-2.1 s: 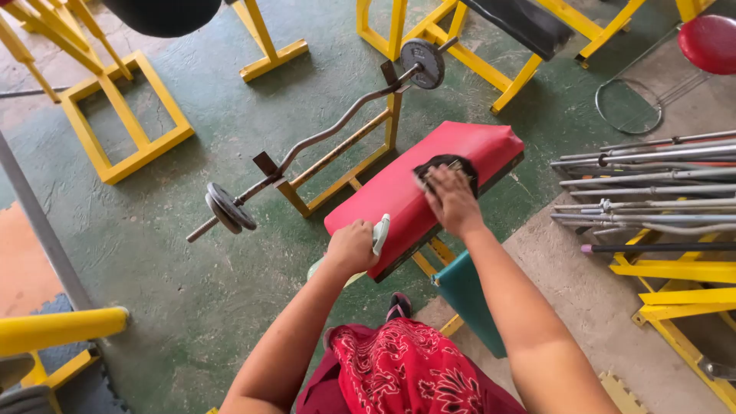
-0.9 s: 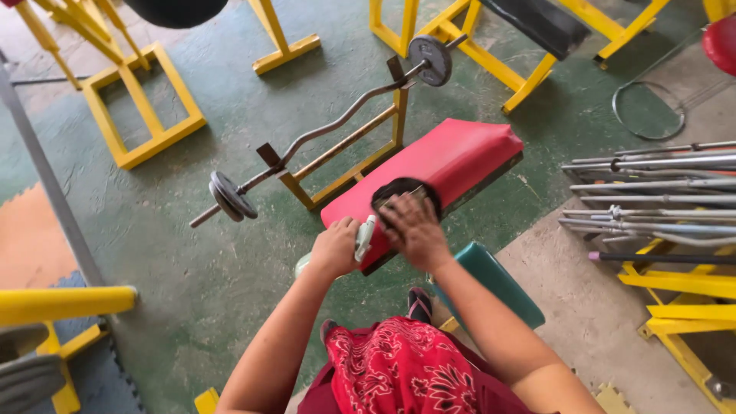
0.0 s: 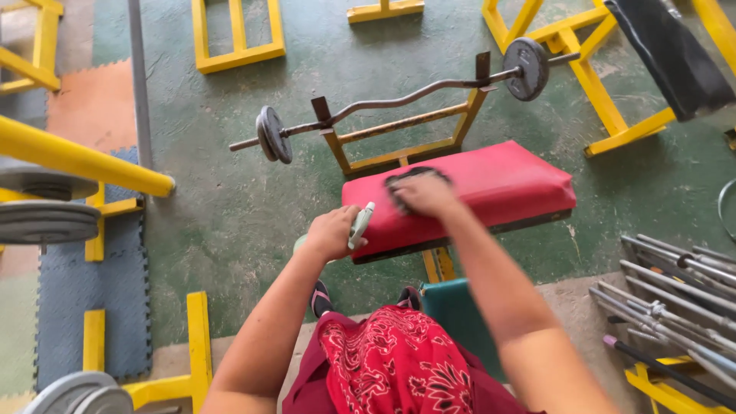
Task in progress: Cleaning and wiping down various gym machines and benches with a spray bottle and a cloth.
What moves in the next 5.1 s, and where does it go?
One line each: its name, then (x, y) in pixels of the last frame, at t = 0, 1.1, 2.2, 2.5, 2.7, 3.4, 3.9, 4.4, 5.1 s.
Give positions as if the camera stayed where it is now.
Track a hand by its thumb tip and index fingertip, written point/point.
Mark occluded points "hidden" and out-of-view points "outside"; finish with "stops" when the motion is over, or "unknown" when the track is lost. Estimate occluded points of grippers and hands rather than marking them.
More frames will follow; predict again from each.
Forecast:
pale green spray bottle: (337, 235) (342, 238) (372, 251) (369, 251) (363, 249) (322, 265) (330, 278) (343, 289) (346, 285)
black and striped cleaning cloth: (416, 186) (537, 184) (436, 233) (463, 241) (472, 239) (497, 219) (413, 247) (408, 272) (426, 251)
left hand: (364, 245)/(358, 213) (366, 252)/(366, 218) (391, 254)/(391, 230) (395, 260)/(388, 229) (388, 260)/(384, 221) (347, 277)/(345, 242) (349, 284)/(351, 259) (350, 294)/(369, 273) (347, 293)/(365, 271)
right hand: (399, 192)/(396, 187) (523, 184)/(524, 175) (425, 246)/(426, 224) (440, 270)/(434, 249) (444, 248)/(447, 230) (469, 223)/(491, 205) (388, 266)/(390, 253) (393, 287)/(395, 272) (399, 263)/(409, 239)

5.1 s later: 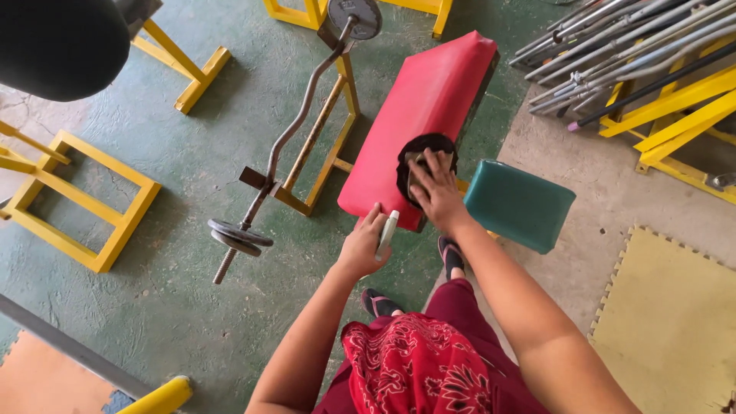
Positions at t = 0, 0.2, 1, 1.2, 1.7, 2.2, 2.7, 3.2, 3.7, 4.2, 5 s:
pale green spray bottle: (381, 243) (378, 262) (359, 299) (368, 282) (379, 256) (382, 250) (390, 251) (387, 248) (391, 260) (385, 291) (446, 288)
black and striped cleaning cloth: (427, 167) (420, 176) (396, 287) (401, 263) (425, 191) (427, 156) (387, 215) (392, 197) (453, 177) (398, 265) (484, 191)
left hand: (386, 249)/(388, 221) (385, 260)/(383, 233) (375, 300)/(380, 285) (379, 286)/(384, 261) (386, 258)/(382, 233) (390, 251)/(382, 225) (394, 257)/(392, 232) (394, 252)/(389, 229) (397, 264)/(393, 239) (392, 299)/(391, 267) (453, 296)/(452, 269)
right hand: (411, 193)/(406, 166) (405, 190)/(407, 172) (396, 272)/(385, 268) (403, 247)/(394, 243) (408, 218)/(406, 193) (408, 168)/(412, 145) (386, 243)/(373, 224) (387, 212)/(388, 190) (443, 186)/(438, 166) (409, 267)/(402, 252) (465, 207)/(461, 187)

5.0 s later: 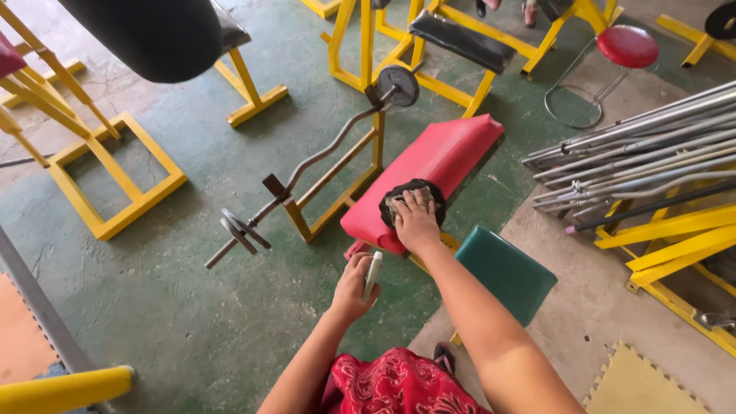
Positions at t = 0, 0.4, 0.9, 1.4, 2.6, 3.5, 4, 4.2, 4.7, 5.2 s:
pale green spray bottle: (370, 279) (395, 261) (383, 222) (405, 217) (437, 241) (412, 244) (401, 220) (378, 221) (309, 244) (266, 238)
black and striped cleaning cloth: (413, 205) (420, 204) (439, 146) (446, 160) (440, 199) (412, 199) (407, 180) (387, 185) (325, 207) (255, 201)
left hand: (376, 287)/(377, 263) (401, 264)/(397, 231) (391, 227)/(383, 201) (412, 221)/(403, 197) (447, 240)/(436, 219) (422, 243)/(406, 216) (412, 216)/(399, 200) (388, 220)/(378, 206) (318, 238)/(304, 222) (272, 235)/(264, 224)
right hand: (397, 217)/(395, 201) (412, 221)/(401, 212) (421, 161)/(422, 147) (433, 172)/(432, 170) (445, 177)/(431, 193) (412, 185)/(391, 193) (410, 162)/(392, 172) (394, 162)/(375, 175) (328, 189)/(311, 201) (258, 192)/(247, 197)

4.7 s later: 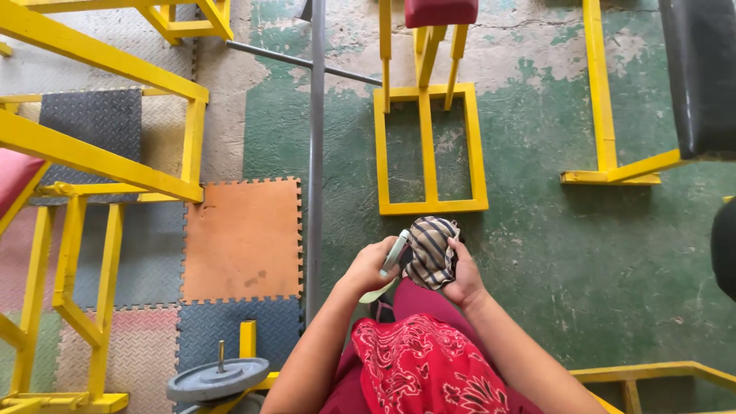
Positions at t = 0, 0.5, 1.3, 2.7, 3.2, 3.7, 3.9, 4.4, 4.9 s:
pale green spray bottle: (388, 265) (358, 217) (325, 89) outside outside outside outside outside outside
black and striped cleaning cloth: (431, 251) (382, 184) (350, 58) outside outside outside outside outside outside
left hand: (399, 268)/(402, 243) (364, 220)/(367, 204) (329, 96)/(334, 80) outside outside outside outside outside outside
right hand: (450, 239)/(425, 233) (392, 181)/(379, 174) (361, 52)/(345, 50) outside outside outside outside outside outside

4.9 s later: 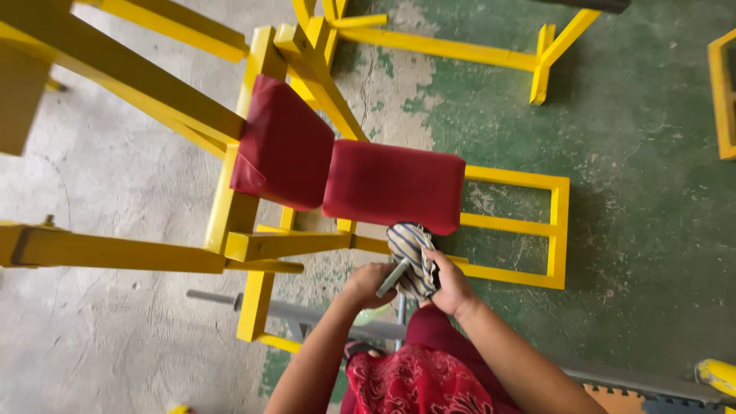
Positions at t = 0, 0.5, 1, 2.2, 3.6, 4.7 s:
pale green spray bottle: (384, 289) (341, 179) (317, 127) (315, 124) (326, 135) (304, 264)
black and striped cleaning cloth: (413, 259) (431, 183) (450, 164) (367, 113) (418, 185) (355, 211)
left hand: (393, 291)/(394, 276) (348, 179)/(350, 149) (319, 117)/(319, 89) (318, 115)/(310, 97) (325, 119)/(319, 102) (319, 254)/(322, 237)
right hand: (427, 252)/(407, 249) (434, 173)/(424, 166) (423, 173)/(439, 157) (355, 132)/(353, 118) (416, 203)/(409, 186) (375, 204)/(353, 200)

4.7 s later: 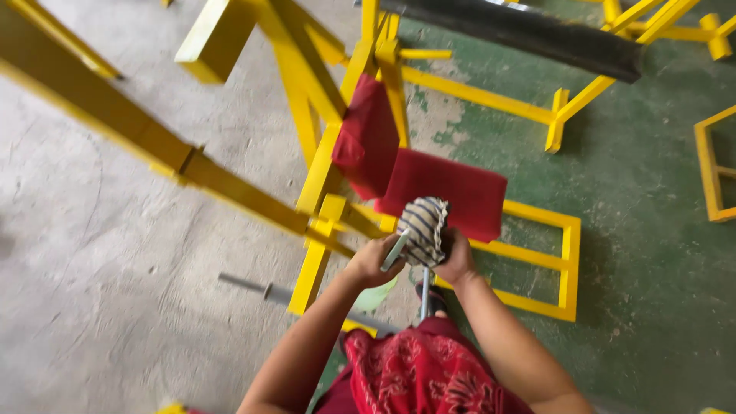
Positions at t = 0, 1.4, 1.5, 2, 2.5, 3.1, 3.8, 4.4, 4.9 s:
pale green spray bottle: (384, 271) (293, 269) (298, 268) (299, 270) (295, 261) (305, 240) (312, 244) (304, 256) (301, 260)
black and striped cleaning cloth: (423, 231) (320, 218) (320, 218) (321, 216) (336, 221) (343, 227) (350, 228) (349, 248) (366, 245)
left hand: (402, 263)/(404, 249) (308, 262)/(306, 236) (312, 265)/(307, 235) (312, 261)/(303, 225) (307, 255)/(297, 217) (312, 235)/(306, 201) (321, 242)/(309, 209) (316, 254)/(302, 218) (303, 254)/(293, 223)
right hand: (444, 227)/(423, 221) (318, 224)/(329, 221) (319, 222)/(329, 221) (322, 220)/(330, 217) (342, 212)/(335, 212) (352, 225)/(347, 233) (349, 231)/(343, 237) (347, 250)/(340, 248) (365, 241)/(355, 243)

